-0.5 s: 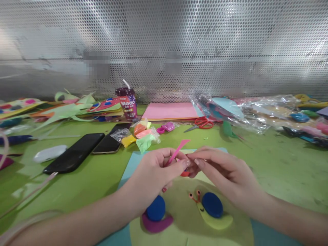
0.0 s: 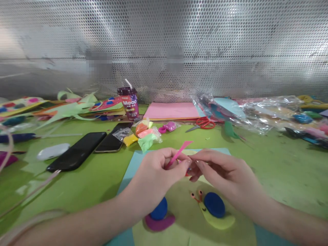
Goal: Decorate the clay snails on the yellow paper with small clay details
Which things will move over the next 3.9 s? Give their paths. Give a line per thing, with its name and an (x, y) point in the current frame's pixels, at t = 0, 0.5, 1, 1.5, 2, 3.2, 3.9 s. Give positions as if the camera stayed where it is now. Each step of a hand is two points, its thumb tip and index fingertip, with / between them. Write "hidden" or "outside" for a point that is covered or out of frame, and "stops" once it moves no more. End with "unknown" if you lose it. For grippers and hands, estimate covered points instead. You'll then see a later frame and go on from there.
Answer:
pink plastic sculpting tool: (178, 153) (172, 146) (175, 147) (176, 149) (177, 150) (175, 144) (173, 144)
tiny red clay piece: (192, 160) (186, 153) (187, 154) (189, 156) (190, 157) (186, 151) (183, 150)
left hand: (190, 161)/(190, 168) (183, 152)/(181, 157) (184, 154)/(182, 159) (187, 155)/(187, 158) (187, 157)/(187, 162) (183, 152)/(182, 155) (180, 150)/(180, 153)
right hand: (196, 163)/(186, 163) (199, 158)/(196, 167) (211, 129)/(213, 135) (207, 137)/(205, 142) (209, 140)/(205, 141) (210, 149)/(198, 140) (211, 149)/(197, 140)

